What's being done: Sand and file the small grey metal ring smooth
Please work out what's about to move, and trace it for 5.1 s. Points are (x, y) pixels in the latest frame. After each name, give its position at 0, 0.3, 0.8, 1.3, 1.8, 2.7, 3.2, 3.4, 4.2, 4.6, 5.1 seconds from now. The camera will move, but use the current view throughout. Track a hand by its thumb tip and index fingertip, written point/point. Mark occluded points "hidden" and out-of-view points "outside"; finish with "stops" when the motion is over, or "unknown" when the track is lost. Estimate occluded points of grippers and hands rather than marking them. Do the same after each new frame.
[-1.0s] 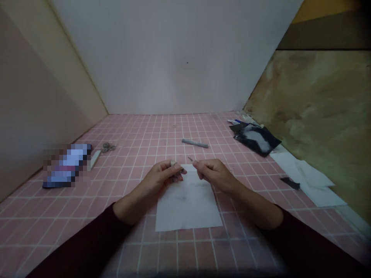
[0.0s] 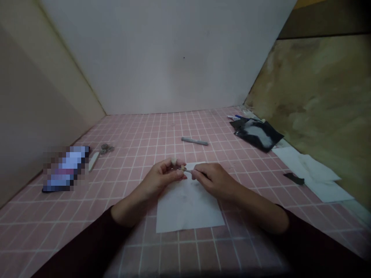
small grey metal ring: (183, 169) (186, 172) (185, 171) (189, 176) (188, 174) (188, 176) (191, 179) (189, 176) (188, 180) (187, 181) (190, 185)
thin metal needle file: (188, 171) (190, 175) (191, 173) (187, 176) (194, 175) (196, 178) (189, 180) (192, 178) (194, 180) (196, 180) (194, 183)
left hand: (186, 172)/(184, 165) (187, 175)/(187, 170) (188, 175)/(188, 170) (188, 176)/(188, 174) (189, 175)/(188, 179) (190, 183)/(188, 175) (191, 182)/(189, 174) (189, 180)/(187, 173) (190, 176)/(188, 182) (190, 178)/(188, 184) (192, 180)/(189, 184)
right hand: (193, 172)/(199, 182) (193, 175)/(196, 185) (193, 176)/(196, 188) (194, 177)/(197, 189) (194, 178)/(204, 190) (197, 181)/(205, 194) (196, 180)/(205, 195) (197, 180)/(205, 194) (196, 181)/(205, 193) (197, 181)/(206, 193) (198, 184)/(211, 195)

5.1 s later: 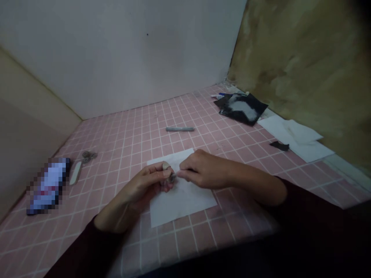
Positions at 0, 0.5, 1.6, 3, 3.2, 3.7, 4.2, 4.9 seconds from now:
small grey metal ring: (172, 177) (173, 175) (170, 168) (170, 168) (173, 169) (173, 170) (174, 172) (170, 167)
thin metal needle file: (176, 175) (176, 173) (180, 169) (178, 168) (179, 168) (181, 170) (176, 171) (180, 168)
left hand: (172, 172)/(172, 176) (173, 178)/(171, 169) stops

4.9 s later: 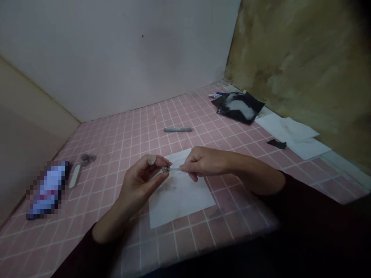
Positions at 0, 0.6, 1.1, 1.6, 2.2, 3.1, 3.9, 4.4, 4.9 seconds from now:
small grey metal ring: (166, 168) (166, 169) (169, 173) (168, 171) (163, 167) (168, 169) (173, 174) (172, 174) (168, 170)
right hand: (176, 173)/(192, 184) (179, 171)/(193, 181) (176, 172)/(193, 183) (174, 172)/(190, 184) (175, 168)/(191, 181) (178, 167)/(194, 176) (180, 171)/(190, 180) stops

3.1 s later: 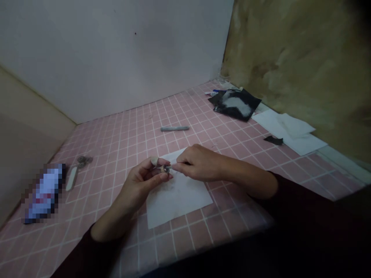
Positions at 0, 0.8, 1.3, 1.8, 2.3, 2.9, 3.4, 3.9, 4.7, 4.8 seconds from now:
right hand: (175, 167)/(191, 175) (177, 171)/(187, 179) stops

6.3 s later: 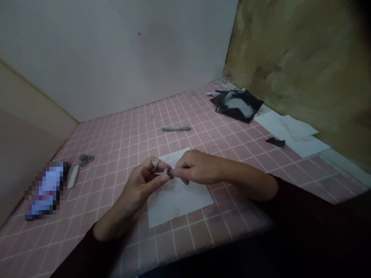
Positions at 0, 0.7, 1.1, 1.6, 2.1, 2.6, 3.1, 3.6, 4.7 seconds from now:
small grey metal ring: (168, 172) (164, 166) (162, 165) (162, 166) (166, 169) (164, 167) (168, 170) (169, 172) (164, 168)
thin metal needle file: (170, 173) (173, 168) (174, 166) (174, 165) (169, 171) (173, 166) (173, 167) (174, 171) (172, 169)
right hand: (176, 170)/(192, 181) (174, 170)/(192, 181) (175, 168)/(191, 179) (176, 168)/(193, 177) (176, 169)/(194, 179) (178, 167)/(193, 177) (179, 166)/(196, 171) (182, 170)/(197, 177) (173, 170)/(192, 182)

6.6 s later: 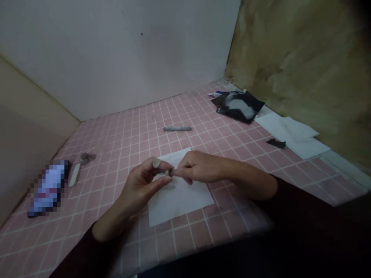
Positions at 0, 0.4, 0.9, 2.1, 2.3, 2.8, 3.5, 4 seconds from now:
small grey metal ring: (170, 173) (164, 166) (165, 168) (168, 173) (170, 175) (166, 170) (167, 171) (165, 168)

